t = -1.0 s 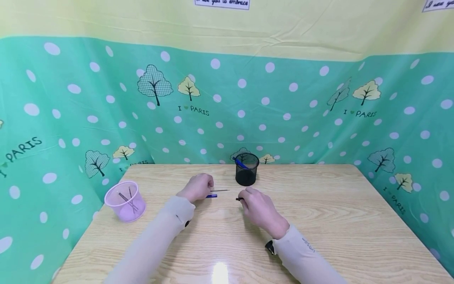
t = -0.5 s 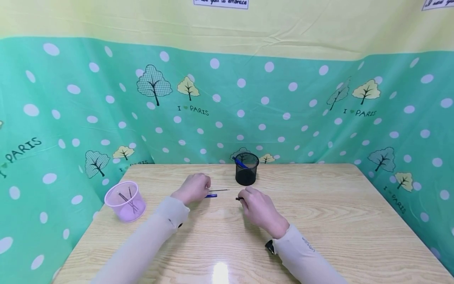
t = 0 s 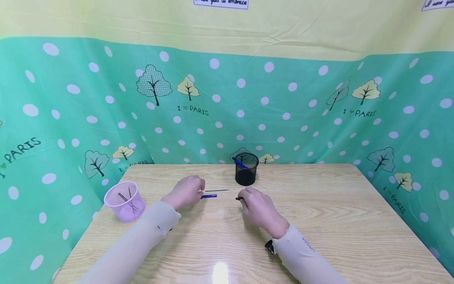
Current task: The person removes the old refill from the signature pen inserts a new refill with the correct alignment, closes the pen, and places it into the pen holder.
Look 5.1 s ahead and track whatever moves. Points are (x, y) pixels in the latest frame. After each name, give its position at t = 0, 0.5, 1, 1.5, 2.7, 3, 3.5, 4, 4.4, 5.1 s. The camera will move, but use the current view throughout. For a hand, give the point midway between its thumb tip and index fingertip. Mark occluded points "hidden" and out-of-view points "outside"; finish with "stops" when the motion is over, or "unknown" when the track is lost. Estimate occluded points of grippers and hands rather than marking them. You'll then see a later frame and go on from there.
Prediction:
left hand: (198, 193) (189, 196) (177, 198) (165, 201) (139, 198) (132, 196) (127, 194) stops

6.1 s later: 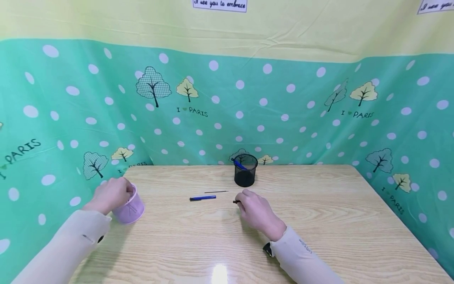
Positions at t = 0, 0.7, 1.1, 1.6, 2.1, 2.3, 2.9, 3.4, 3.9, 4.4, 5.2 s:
thin pen refill: hidden hidden (128, 197) (132, 186) (135, 175) (139, 175) (148, 177) (158, 180) (169, 185) (175, 190) (185, 196)
left hand: (126, 194) (125, 191) (125, 184) (123, 180) (130, 176) (133, 176) (143, 177) (154, 181) (165, 186) (171, 191) (180, 197)

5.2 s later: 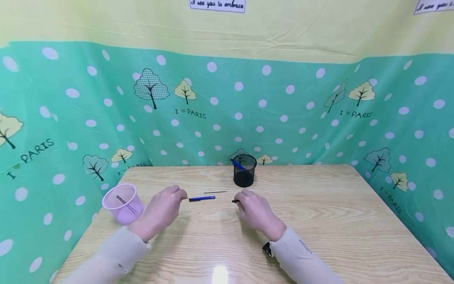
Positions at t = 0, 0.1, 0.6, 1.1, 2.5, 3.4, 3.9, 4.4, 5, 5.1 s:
black pen tip section: (236, 201) (236, 201) (236, 204) (235, 205) (234, 206) (232, 208) stops
thin pen refill: (184, 199) (186, 199) (191, 203) (196, 207) (210, 209) (217, 209) (220, 209) stops
left hand: (179, 200) (180, 201) (184, 206) (191, 209) (199, 210) (208, 211) (211, 210) (213, 211) (216, 212) (216, 212)

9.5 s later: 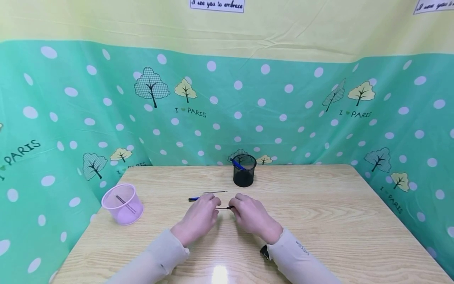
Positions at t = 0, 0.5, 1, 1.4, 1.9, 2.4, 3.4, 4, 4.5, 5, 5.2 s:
blue pen barrel: (194, 200) (194, 200) (194, 200) (194, 200) (194, 200) (208, 196) (209, 198) (209, 198) (205, 198) stops
left hand: (215, 210) (203, 206) (200, 203) (199, 200) (199, 198) (199, 200) (199, 201) (200, 200) (199, 202) stops

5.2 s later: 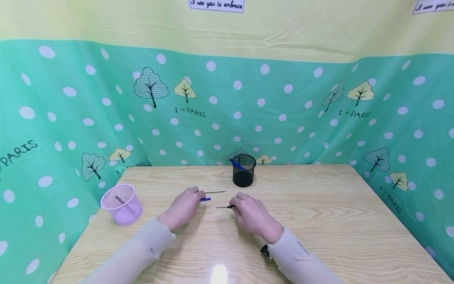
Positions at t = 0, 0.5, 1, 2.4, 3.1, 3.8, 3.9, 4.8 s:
blue pen barrel: (204, 200) (199, 201) (201, 204) (205, 206) (210, 206) (214, 206) (215, 205) (219, 207)
left hand: (196, 202) (193, 202) (194, 206) (199, 208) (204, 208) (208, 206) (209, 206) (213, 208)

